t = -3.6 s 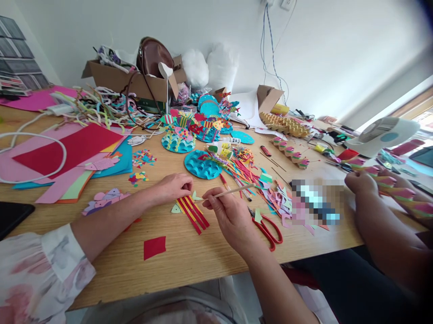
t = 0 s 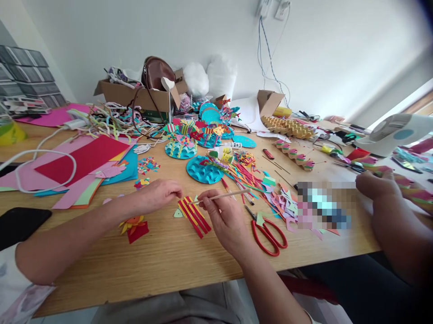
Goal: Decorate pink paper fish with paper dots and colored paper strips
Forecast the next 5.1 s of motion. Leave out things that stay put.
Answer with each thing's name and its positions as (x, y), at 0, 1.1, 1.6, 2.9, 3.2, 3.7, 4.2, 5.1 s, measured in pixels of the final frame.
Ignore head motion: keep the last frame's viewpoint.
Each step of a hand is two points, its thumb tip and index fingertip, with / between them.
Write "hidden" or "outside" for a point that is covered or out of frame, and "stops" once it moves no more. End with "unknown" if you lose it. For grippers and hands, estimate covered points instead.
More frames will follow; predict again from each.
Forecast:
long wooden stick: (225, 195) (220, 196) (235, 210) (244, 215) (294, 252) (303, 233) (289, 233) (289, 233)
left hand: (175, 194)/(181, 200) (185, 202)/(188, 204) (185, 202)/(188, 204) (183, 198)/(188, 202) (183, 188)/(186, 191) (173, 205)/(172, 209) (172, 210)/(173, 203) (171, 213)/(173, 200)
right hand: (205, 199)/(198, 203) (200, 202)/(194, 207) (213, 213)/(205, 219) (223, 212)/(214, 215) (273, 239)/(259, 226) (301, 234)/(292, 222) (302, 236)/(298, 235) (218, 205)/(212, 205)

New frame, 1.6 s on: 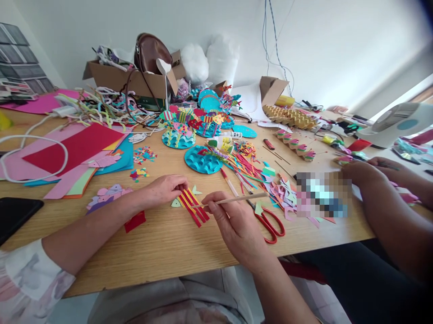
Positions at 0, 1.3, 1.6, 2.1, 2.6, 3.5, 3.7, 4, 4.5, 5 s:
long wooden stick: (233, 199) (243, 203) (293, 240) (300, 222) (287, 222) stops
left hand: (182, 192)/(186, 194) (180, 188)/(186, 192) (180, 177)/(183, 181) (170, 195)/(169, 199) (169, 200)/(170, 193) (167, 203)/(170, 189) (166, 205)/(170, 190) (166, 205)/(171, 190) (169, 202)/(174, 189) (180, 200)/(181, 202)
right hand: (210, 203)/(202, 208) (222, 201)/(212, 204) (272, 227)/(258, 215) (299, 223)/(291, 211) (300, 225)/(295, 223) (216, 195)/(210, 195) (208, 188)/(201, 187) (198, 186)/(194, 188) stops

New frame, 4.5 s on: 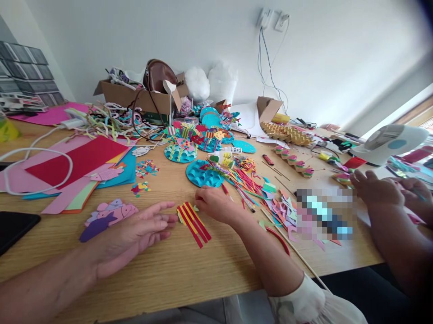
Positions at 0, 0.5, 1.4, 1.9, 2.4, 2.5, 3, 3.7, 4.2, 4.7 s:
green paper fish with red and yellow strips: (189, 219) (190, 218) (191, 218) (191, 217) (192, 218) (192, 218) (193, 218) (190, 213) (191, 212) (186, 209)
left hand: (171, 220)/(176, 206) (182, 218)/(183, 220) (180, 221)/(183, 220) (176, 223)/(184, 225) (178, 225)/(185, 227) (177, 225)/(186, 227) (178, 225)/(185, 227) (189, 226)/(192, 218) (189, 217)/(194, 210) (184, 213)/(186, 204)
right hand: (198, 200)/(198, 205) (198, 201)/(196, 204) (201, 204)/(196, 200) (200, 204)/(197, 200) (200, 204)/(198, 199) (200, 205)/(198, 199) (201, 205)/(200, 199) (198, 204)/(197, 199) (203, 190)/(199, 194) (195, 210)/(195, 210)

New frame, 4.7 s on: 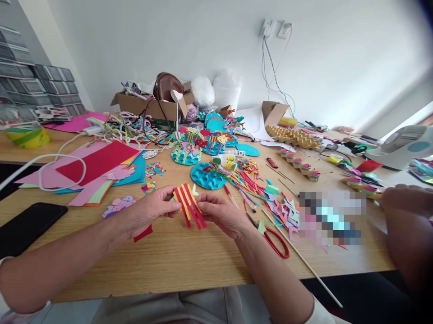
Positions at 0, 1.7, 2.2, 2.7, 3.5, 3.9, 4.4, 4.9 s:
green paper fish with red and yellow strips: (188, 203) (142, 138) (128, 149) (126, 150) stops
left hand: (187, 207)/(189, 200) (139, 127)/(142, 128) (128, 141)/(128, 143) (125, 143)/(123, 142) (170, 161)/(174, 159) (165, 176)/(167, 177) (176, 190)/(175, 197) (176, 193)/(182, 195)
right hand: (196, 205)/(197, 205) (192, 198)/(191, 201) (188, 204)/(189, 208) (188, 208)/(189, 212) (194, 208)/(188, 211) (204, 229)/(197, 233) (254, 209)/(249, 215) (249, 162)/(245, 165)

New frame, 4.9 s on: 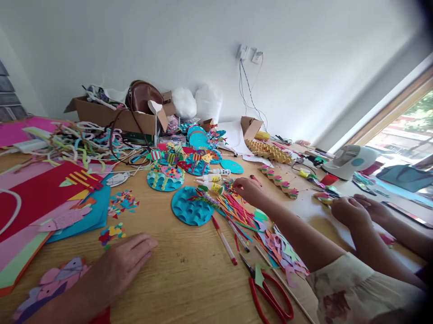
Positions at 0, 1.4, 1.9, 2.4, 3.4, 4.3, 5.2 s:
pink paper fish: hidden hidden hidden (44, 271) (105, 267) (117, 278) (122, 253)
left hand: (150, 250)/(160, 247) (61, 289)/(81, 277) (82, 282)/(87, 279) (68, 252)/(61, 254) (106, 248)/(101, 248) (55, 295)/(72, 272) (63, 281)/(87, 260)

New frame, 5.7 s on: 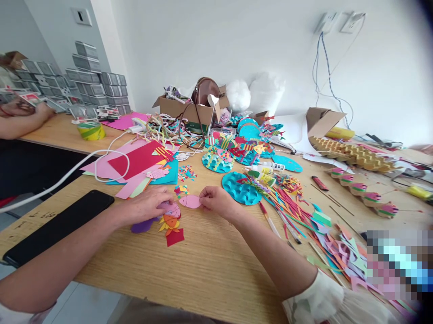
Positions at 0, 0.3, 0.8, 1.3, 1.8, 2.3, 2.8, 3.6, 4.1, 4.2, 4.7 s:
pink paper fish: (191, 202) (191, 201) (192, 200) (190, 198) (186, 200) (187, 196) (169, 204) (163, 209) (160, 212) stops
pink paper fish: (161, 207) (161, 207) (161, 207) (161, 207) (159, 205) (160, 201) (161, 172) (214, 211) (224, 228) (226, 228) (229, 226)
left hand: (170, 207)/(174, 209) (168, 208)/(175, 208) (170, 204)/(172, 207) (160, 201)/(165, 203) (156, 212)/(157, 207) (157, 207)/(157, 206) (166, 175)/(162, 176) (208, 215)/(214, 211) (213, 221)/(215, 233) (216, 228)/(217, 238) (216, 230)/(219, 238)
right hand: (202, 202)/(200, 202) (202, 202)/(200, 201) (204, 200)/(201, 200) (202, 200)/(200, 199) (198, 201)/(195, 200) (198, 199)/(196, 197) (178, 203)/(174, 204) (221, 205)/(220, 208) (233, 222)/(229, 222) (235, 224)/(231, 222) (240, 228)/(232, 225)

